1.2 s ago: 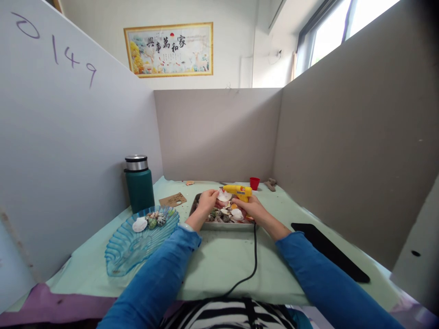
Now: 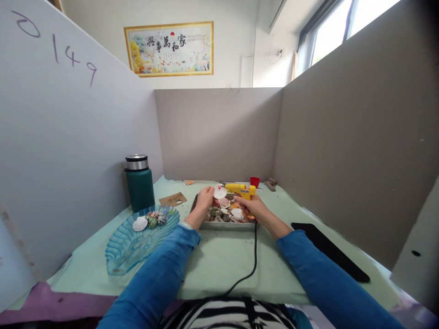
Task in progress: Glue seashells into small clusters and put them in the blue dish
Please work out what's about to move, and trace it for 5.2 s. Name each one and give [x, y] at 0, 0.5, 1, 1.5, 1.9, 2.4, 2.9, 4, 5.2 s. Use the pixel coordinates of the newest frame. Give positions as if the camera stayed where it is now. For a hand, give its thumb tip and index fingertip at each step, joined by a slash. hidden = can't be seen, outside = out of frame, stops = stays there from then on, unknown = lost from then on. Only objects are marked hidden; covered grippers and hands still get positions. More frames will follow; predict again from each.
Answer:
left hand: [215, 188]/[216, 193] [218, 186]/[217, 193] [222, 187]/[220, 192] [218, 185]/[216, 191] [216, 186]/[216, 191] [217, 186]/[216, 192] [219, 186]/[217, 190] [224, 195]/[224, 193] [225, 194]/[224, 194]

